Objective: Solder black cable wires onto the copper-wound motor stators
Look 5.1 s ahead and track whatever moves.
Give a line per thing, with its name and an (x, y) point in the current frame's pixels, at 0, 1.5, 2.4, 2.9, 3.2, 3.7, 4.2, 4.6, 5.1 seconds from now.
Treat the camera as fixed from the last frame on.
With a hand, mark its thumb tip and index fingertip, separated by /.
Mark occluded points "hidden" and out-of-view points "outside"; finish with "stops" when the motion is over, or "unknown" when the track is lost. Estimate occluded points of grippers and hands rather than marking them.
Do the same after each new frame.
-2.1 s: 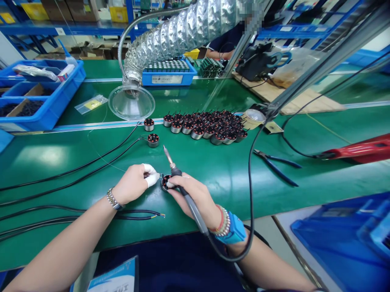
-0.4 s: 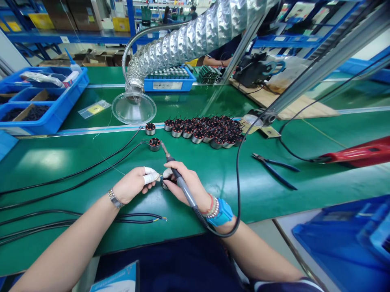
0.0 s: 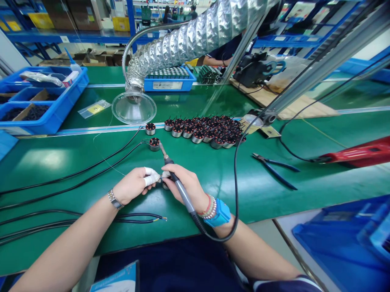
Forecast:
soldering iron: (180, 188) (233, 198) (227, 194) (228, 194) (229, 194) (241, 193) (339, 156) (302, 134) outside
left hand: (162, 178)/(156, 185) (162, 182)/(158, 187) (161, 182)/(156, 187) (162, 181)/(157, 187) (162, 180)/(156, 187) (162, 181)/(157, 188) (165, 180)/(156, 188) (163, 181)/(154, 187) (148, 159)/(150, 163)
right hand: (167, 178)/(161, 171) (200, 188)/(191, 186) (195, 188)/(187, 186) (197, 187)/(189, 186) (198, 188)/(189, 186) (208, 186)/(200, 182) (333, 144)/(323, 139) (286, 123)/(285, 122) (356, 111)/(367, 101)

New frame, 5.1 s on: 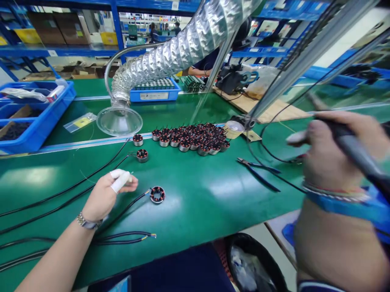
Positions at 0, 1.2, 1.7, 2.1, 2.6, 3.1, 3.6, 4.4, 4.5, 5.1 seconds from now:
soldering iron: (353, 150) (186, 206) (180, 211) (174, 212) (173, 213) (173, 212) (179, 205) (180, 196) stops
copper-wound motor stator: (157, 195) (167, 211) (166, 199) (164, 199) (162, 200) (162, 200) (168, 199) (167, 203) stops
black cable: (119, 216) (93, 239) hidden hidden hidden hidden hidden hidden hidden hidden
left hand: (132, 174)/(135, 178) (142, 196)/(136, 206) (156, 204)/(155, 205) (155, 199)/(152, 203) (155, 200)/(152, 204) (158, 200)/(156, 204) (155, 200)/(156, 202) stops
right hand: (310, 123)/(317, 114) (163, 203)/(164, 194) (169, 199)/(164, 196) (162, 198)/(158, 194) (163, 201)/(155, 199) (161, 200)/(156, 196) (161, 200)/(160, 188) (160, 195)/(159, 182) stops

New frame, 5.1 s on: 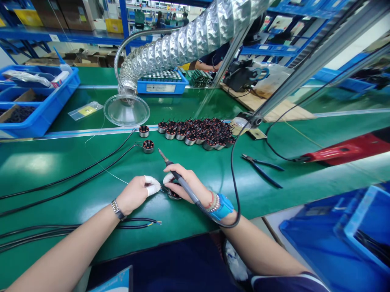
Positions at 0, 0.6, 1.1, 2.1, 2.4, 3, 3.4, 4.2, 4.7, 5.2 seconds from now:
soldering iron: (185, 187) (184, 188) (184, 186) (181, 207) (178, 206) (178, 207) (171, 203) (192, 178) (250, 158) (242, 152)
copper-wound motor stator: (174, 192) (173, 192) (174, 193) (172, 183) (169, 188) (169, 189) (167, 187) (159, 156) stops
copper-wound motor stator: (148, 147) (148, 147) (148, 147) (148, 147) (148, 147) (148, 147) (148, 147) (148, 147) (147, 139) (146, 139)
black cable: hidden hidden hidden hidden hidden hidden hidden (84, 194) (82, 217) (82, 217)
left hand: (162, 187)/(161, 190) (162, 188)/(161, 191) (162, 188)/(161, 192) (166, 189)/(157, 197) (167, 189)/(158, 196) (165, 190)/(158, 197) (163, 190)/(158, 195) (149, 156)/(145, 160) (156, 145)/(150, 148) (144, 150)/(136, 140)
right hand: (168, 184)/(165, 173) (168, 184)/(163, 173) (168, 184)/(164, 174) (173, 194)/(167, 191) (170, 192)/(163, 189) (170, 193)/(163, 188) (167, 189)/(161, 182) (183, 172)/(180, 160) (245, 154)/(248, 141) (233, 152)/(239, 139)

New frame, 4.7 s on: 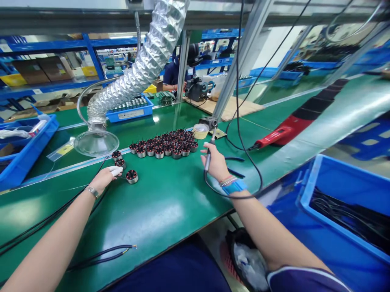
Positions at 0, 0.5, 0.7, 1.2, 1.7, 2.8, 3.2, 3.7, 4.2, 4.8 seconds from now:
soldering iron: (208, 160) (204, 155) (197, 180) (160, 215) (158, 213) (159, 216) (159, 217) (159, 218) (160, 219) (158, 215)
copper-wound motor stator: hidden (200, 154) (186, 176) (141, 212) (139, 215) (147, 212) (148, 212) (148, 211) (148, 212) (139, 213)
black cable: hidden hidden hidden (29, 288) hidden hidden hidden hidden (17, 288) (37, 276)
black cable: hidden hidden hidden hidden outside hidden hidden hidden (14, 291) (14, 291)
left hand: (125, 169)/(125, 171) (106, 177)/(102, 169) (114, 226)/(117, 223) (118, 237)/(120, 240) (127, 246)/(129, 245) (141, 201)/(132, 209) (138, 210)/(133, 217) (142, 215)/(134, 226) (133, 241)/(131, 236) (129, 224)/(129, 223)
right hand: (203, 157)/(202, 146) (197, 157)/(198, 146) (187, 181)/(186, 169) (149, 220)/(145, 205) stops

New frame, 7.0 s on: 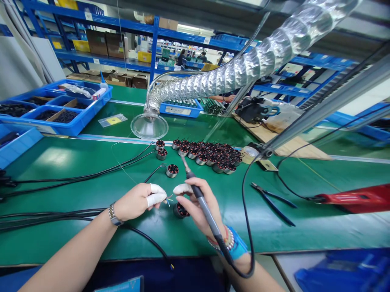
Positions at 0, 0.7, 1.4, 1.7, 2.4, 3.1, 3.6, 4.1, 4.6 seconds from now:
soldering iron: (205, 208) (195, 211) (198, 214) (197, 216) (195, 212) (199, 218) (191, 206) (194, 203) (240, 208)
black cable: (85, 214) (87, 214) (84, 215) (83, 216) (85, 216) (86, 218) (85, 216) (95, 212) (99, 210)
left hand: (167, 196)/(162, 207) (165, 192)/(167, 200) (168, 204)/(168, 207) (168, 208)/(163, 211) (167, 201)/(165, 206) (167, 196)/(162, 200) (167, 192)/(163, 196) (167, 194)/(164, 198) (165, 196)/(165, 200)
right hand: (180, 198)/(187, 183) (174, 199)/(181, 189) (172, 203)/(180, 190) (171, 209)/(177, 195) (171, 203)/(173, 192) (183, 216)/(184, 199) (175, 199)/(176, 187) (176, 198)/(176, 186) (208, 200)/(202, 199)

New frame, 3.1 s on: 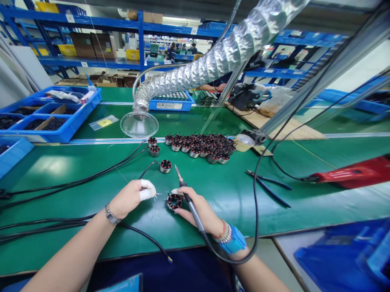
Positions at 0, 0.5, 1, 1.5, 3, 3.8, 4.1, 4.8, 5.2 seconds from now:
soldering iron: (193, 209) (183, 198) (185, 195) (227, 196) (216, 188) (221, 189) (223, 192) (183, 202) (183, 206)
black cable: (76, 221) (76, 219) (86, 214) (91, 212) (92, 211) (92, 210) (93, 210) (85, 215) (82, 217)
right hand: (177, 209)/(176, 193) (168, 193)/(167, 182) (168, 192)/(166, 181) (197, 191)/(191, 191) (190, 187)/(186, 188) (195, 186)/(190, 186) (197, 187)/(192, 185) (165, 192)/(162, 182) (170, 195)/(165, 187)

